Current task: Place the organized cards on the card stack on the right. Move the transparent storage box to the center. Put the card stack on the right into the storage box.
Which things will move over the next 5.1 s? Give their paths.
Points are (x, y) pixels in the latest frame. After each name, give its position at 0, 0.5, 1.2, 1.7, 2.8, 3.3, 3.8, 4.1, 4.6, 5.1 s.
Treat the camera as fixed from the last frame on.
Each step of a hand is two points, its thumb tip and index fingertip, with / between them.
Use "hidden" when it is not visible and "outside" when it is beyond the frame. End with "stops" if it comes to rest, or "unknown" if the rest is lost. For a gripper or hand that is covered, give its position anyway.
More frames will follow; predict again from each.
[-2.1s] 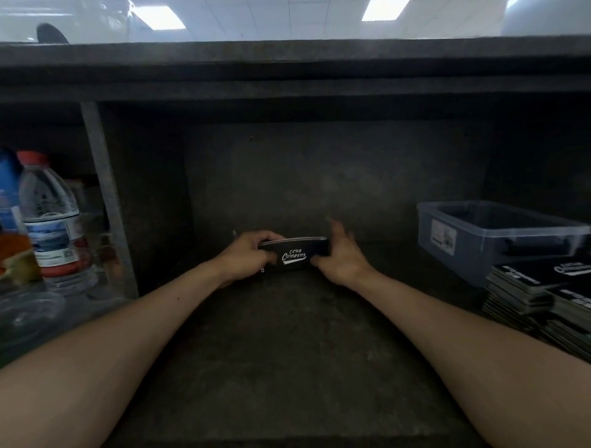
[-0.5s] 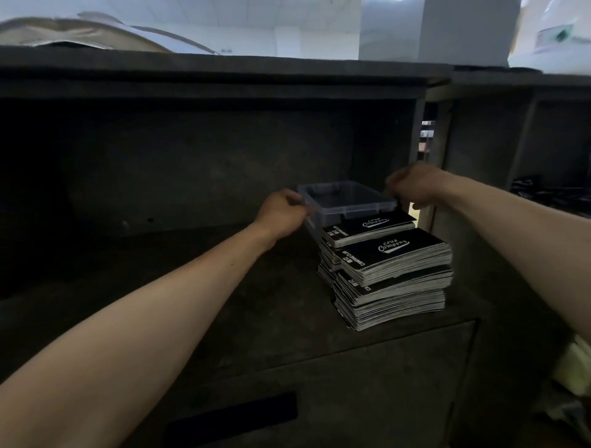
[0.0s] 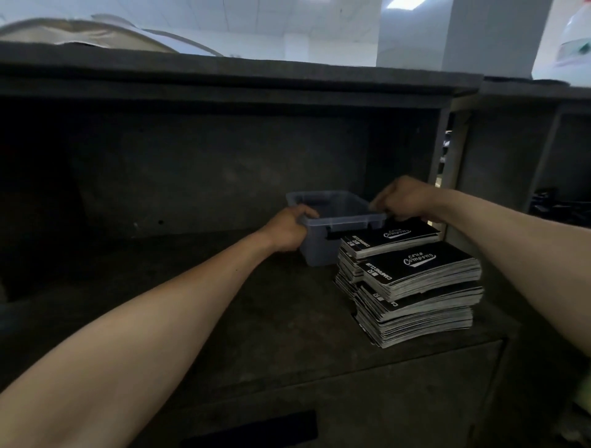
transparent plastic storage box: (331, 224) (190, 267) (189, 330) (179, 331) stops
stack of black cards: (417, 271) (417, 271) (417, 271) (417, 271) (418, 282) (428, 272) (245, 218) (188, 283) (194, 306) (194, 306)
left hand: (315, 225)/(320, 213) (149, 282)/(169, 267) (171, 331)/(132, 292) (383, 316)/(366, 268) (400, 327)/(395, 288) (405, 319)/(399, 272) (206, 258)/(198, 210) (157, 297)/(160, 274) (178, 284)/(174, 268) (410, 326)/(378, 301)
right hand: (380, 208)/(374, 212) (262, 237)/(252, 241) (289, 245)/(270, 239) (453, 270)/(449, 245) (459, 322)/(448, 270) (464, 309)/(455, 255) (268, 253)/(274, 197) (221, 286)/(223, 276) (225, 273)/(223, 256) (426, 303)/(436, 289)

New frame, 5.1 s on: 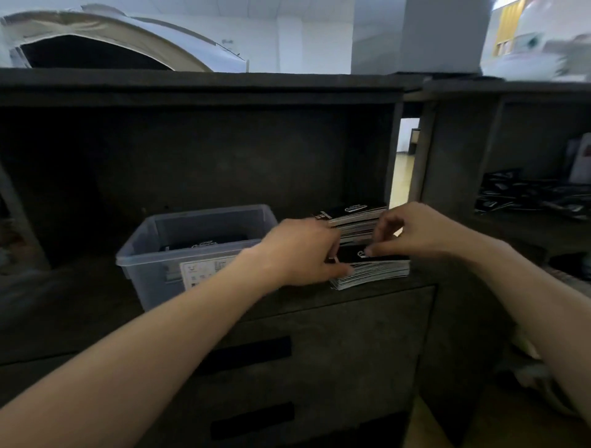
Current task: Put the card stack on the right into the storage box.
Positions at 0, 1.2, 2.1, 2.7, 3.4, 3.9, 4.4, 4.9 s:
stack of black cards: (369, 266) (373, 246) (188, 235) (208, 229) (208, 229) (208, 229) hidden hidden
stack of black cards: (353, 220) (353, 220) (353, 220) (353, 220) (356, 220) (316, 179) (197, 228) (203, 236)
left hand: (353, 270)/(332, 255) (345, 278)/(336, 251) (174, 248)/(180, 231) (294, 209)/(284, 193) (338, 240)/(340, 222) (293, 200)/(303, 176) (167, 247)/(188, 221) (166, 262)/(193, 237)
right hand: (365, 254)/(376, 245) (394, 272)/(389, 237) (228, 234)/(223, 224) (329, 216)/(329, 190) (372, 239)/(359, 216) (334, 201)/(322, 174) (211, 235)/(224, 223) (219, 254)/(235, 249)

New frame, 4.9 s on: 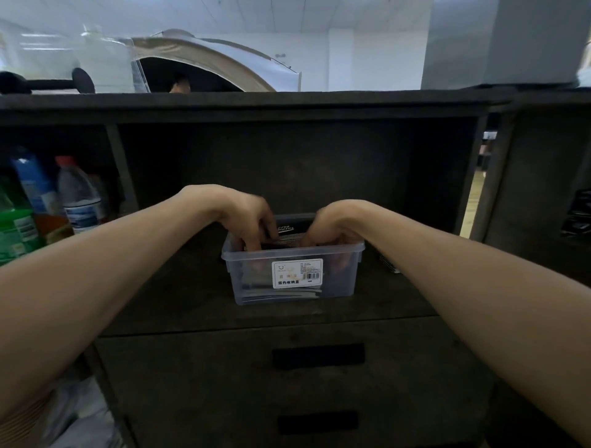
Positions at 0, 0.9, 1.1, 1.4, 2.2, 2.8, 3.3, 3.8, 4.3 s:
transparent plastic storage box: (293, 266) (293, 266) (293, 266) (293, 266) (293, 266) (293, 266) (293, 266) (304, 260) (304, 258)
stack of black cards: (392, 266) (392, 266) (392, 266) (430, 257) (429, 229) (288, 230) (282, 238) (287, 229) (290, 229)
left hand: (258, 262)/(276, 240) (390, 220)/(384, 212) (419, 273)/(398, 248) (417, 276)/(398, 245) (411, 246)/(410, 226) (271, 240)/(279, 220) (285, 215)/(273, 205) (268, 234)/(277, 225) (285, 214)/(287, 217)
right hand: (302, 258)/(312, 255) (422, 254)/(407, 225) (435, 275)/(407, 242) (446, 276)/(416, 249) (445, 246)/(430, 230) (309, 240)/(308, 224) (298, 215)/(310, 227) (293, 232)/(305, 235) (294, 209)/(295, 221)

